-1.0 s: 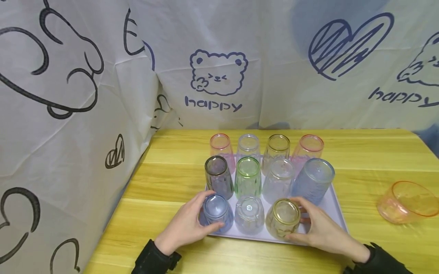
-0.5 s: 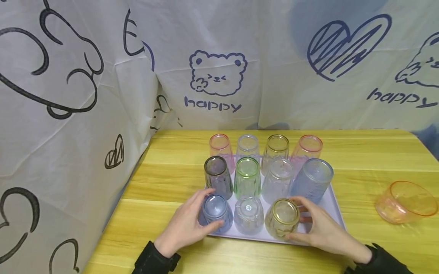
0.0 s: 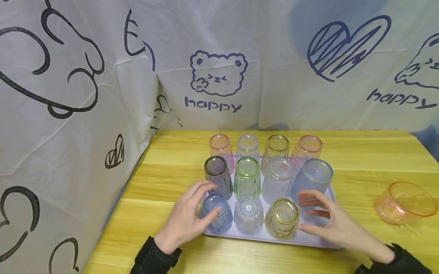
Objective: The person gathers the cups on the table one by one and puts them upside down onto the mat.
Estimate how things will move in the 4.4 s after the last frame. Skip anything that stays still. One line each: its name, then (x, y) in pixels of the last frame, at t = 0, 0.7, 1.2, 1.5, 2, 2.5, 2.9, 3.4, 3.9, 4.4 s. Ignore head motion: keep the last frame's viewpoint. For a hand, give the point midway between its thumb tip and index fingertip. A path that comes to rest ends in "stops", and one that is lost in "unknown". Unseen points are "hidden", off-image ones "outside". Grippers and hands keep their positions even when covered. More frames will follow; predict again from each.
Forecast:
pink translucent glass cup: (404, 203) (404, 203) (404, 203) (404, 203) (397, 202) (382, 198) (379, 198) (376, 198) (380, 182) (370, 173)
left hand: (218, 194) (244, 177) (285, 168) (307, 167) (315, 171) (321, 175) (326, 180) (322, 179) (312, 168) (300, 156)
right hand: (293, 206) (345, 179) (397, 168) unknown

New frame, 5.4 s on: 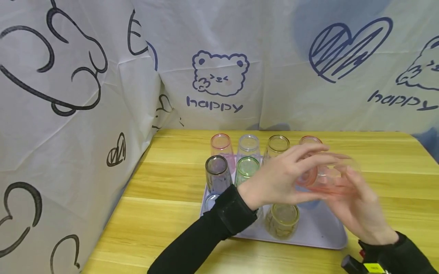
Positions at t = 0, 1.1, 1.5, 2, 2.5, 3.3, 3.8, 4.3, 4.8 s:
pink translucent glass cup: (325, 175) (322, 178) (332, 193) (331, 215) (326, 222) (322, 223) (314, 221) stops
left hand: (323, 177) (319, 180) (330, 194) (338, 214) (336, 224) (328, 216) (269, 191) (239, 202) (239, 205)
right hand: (327, 161) (341, 168) (355, 172) unknown

